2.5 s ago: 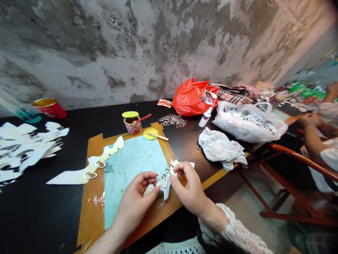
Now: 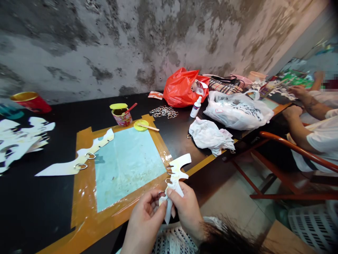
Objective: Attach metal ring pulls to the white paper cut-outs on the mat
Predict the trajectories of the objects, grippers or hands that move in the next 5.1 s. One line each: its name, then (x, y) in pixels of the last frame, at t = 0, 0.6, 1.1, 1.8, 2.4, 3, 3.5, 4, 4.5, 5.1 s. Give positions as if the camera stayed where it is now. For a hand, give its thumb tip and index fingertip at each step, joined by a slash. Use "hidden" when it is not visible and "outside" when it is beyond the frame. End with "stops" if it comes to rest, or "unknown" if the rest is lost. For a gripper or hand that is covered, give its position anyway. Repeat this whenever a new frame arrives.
white paper cut-out with several metal rings: (174, 183) (173, 182) (174, 182) (174, 181) (174, 181) (175, 181) (174, 181) (174, 180) (175, 169) (175, 160)
left hand: (169, 199)/(164, 194) (170, 198)/(165, 194) (170, 199)/(168, 197) (172, 198)/(168, 195) (172, 198)/(169, 196) (172, 199)/(168, 195) (170, 197)/(166, 193) (171, 200)/(166, 193) (160, 176)/(163, 175) (174, 165)/(176, 162)
right hand: (166, 188)/(167, 194) (169, 191)/(167, 189) (168, 193)/(167, 188) (170, 190)/(167, 186) (169, 192)/(166, 184) (169, 191)/(167, 186) (169, 189)/(167, 182) (168, 186)/(167, 185) (169, 174)/(169, 174) (170, 157)/(173, 166)

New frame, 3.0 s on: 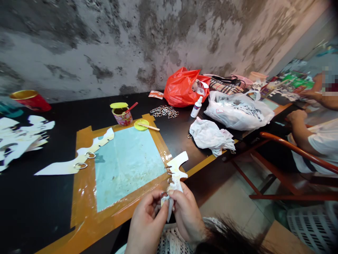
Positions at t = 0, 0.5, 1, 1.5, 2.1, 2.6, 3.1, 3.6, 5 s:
white paper cut-out with several metal rings: (175, 181) (175, 181) (175, 180) (176, 169) (175, 159) (178, 148) (183, 147) (182, 147) (186, 145)
left hand: (172, 199)/(169, 196) (170, 197)/(166, 193) (171, 200)/(166, 193) (161, 176)/(164, 175) (174, 165)/(177, 162) (177, 155)/(176, 153) (191, 154)/(188, 155) (194, 152)/(190, 156) (188, 150)/(188, 152)
right hand: (169, 191)/(168, 186) (170, 189)/(167, 182) (169, 186)/(167, 185) (169, 174)/(170, 174) (170, 157)/(174, 166) (184, 161)/(186, 158) (199, 159)/(198, 159) (193, 161)/(195, 166) (197, 155)/(196, 156)

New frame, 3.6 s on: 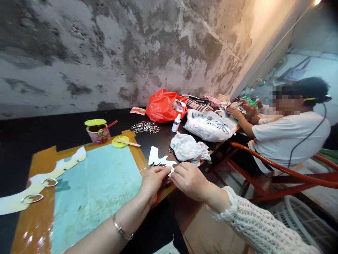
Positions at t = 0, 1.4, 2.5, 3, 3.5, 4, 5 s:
white paper cut-out with several metal rings: (163, 162) (166, 161) (167, 163) (164, 163) (159, 162) (158, 163) (156, 163)
right hand: (173, 176)/(176, 180) (177, 169)/(176, 171) (173, 168)/(172, 175) (174, 167)/(171, 176) (178, 171)/(175, 170) (174, 171)/(175, 175) (173, 173)/(176, 176)

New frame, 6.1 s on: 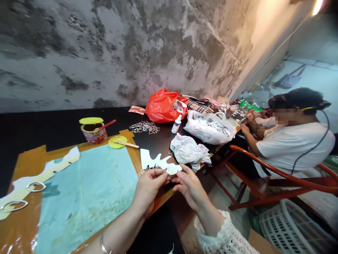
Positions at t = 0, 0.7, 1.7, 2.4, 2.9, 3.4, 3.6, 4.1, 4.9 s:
white paper cut-out with several metal rings: (161, 164) (164, 165) (166, 166) (173, 159) (145, 178) (129, 199) (130, 199) (137, 191) (141, 188)
left hand: (171, 172)/(169, 174) (173, 176)/(172, 176) (174, 176)/(170, 179) (163, 176)/(169, 179) (129, 192)/(128, 179) (95, 231)/(82, 210) (102, 228)/(93, 202) (144, 214)/(148, 194) (159, 206)/(159, 188)
right hand: (177, 172)/(179, 164) (171, 175)/(175, 164) (172, 176)/(177, 166) (182, 166)/(183, 155) (171, 179)/(170, 158) (159, 186)/(154, 163) (161, 182)/(158, 164) (162, 194)/(157, 185) (160, 185)/(160, 186)

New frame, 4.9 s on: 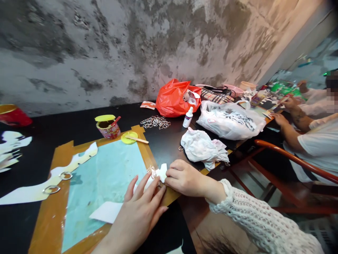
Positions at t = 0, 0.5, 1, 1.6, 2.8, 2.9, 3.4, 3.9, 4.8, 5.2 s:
white paper cut-out with several metal rings: (148, 184) (148, 182) (148, 183) (148, 182) (151, 178) stops
left hand: (166, 204)/(167, 186) (161, 205)/(167, 184) (160, 204)/(167, 185) (161, 204)/(165, 181) (162, 194)/(163, 179) (161, 195)/(162, 180) (160, 195)/(162, 180) (157, 196)/(161, 180) (158, 193)/(163, 178) (158, 192)/(164, 179)
right hand: (168, 182)/(168, 183) (167, 183)/(167, 183) (168, 184)/(169, 187) (173, 185)/(168, 184) (165, 172)/(164, 169) (164, 173)/(163, 170) (162, 174)/(163, 171) (162, 171)/(162, 172) (163, 171)/(165, 176) (163, 173)/(164, 175)

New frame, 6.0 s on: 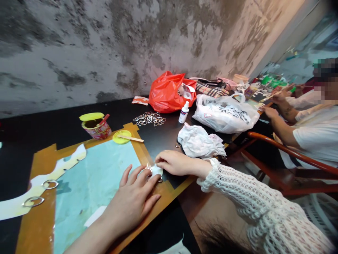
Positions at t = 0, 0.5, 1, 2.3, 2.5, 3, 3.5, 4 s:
white paper cut-out with several metal rings: (150, 178) (150, 177) (151, 177) (142, 184) (142, 184) (135, 192) (134, 194) (132, 193)
left hand: (157, 193)/(160, 177) (157, 193)/(161, 178) (155, 193)/(158, 176) (137, 190)/(141, 183) (139, 190)/(143, 184) (121, 192)/(116, 186) (102, 217)/(100, 214) (96, 222)/(102, 215)
right hand: (158, 167)/(156, 165) (164, 174)/(159, 170) (163, 174)/(157, 168) (159, 171)/(157, 169) (158, 165)/(159, 169) (160, 160)/(155, 160) (161, 165)/(158, 168) (159, 161)/(154, 160)

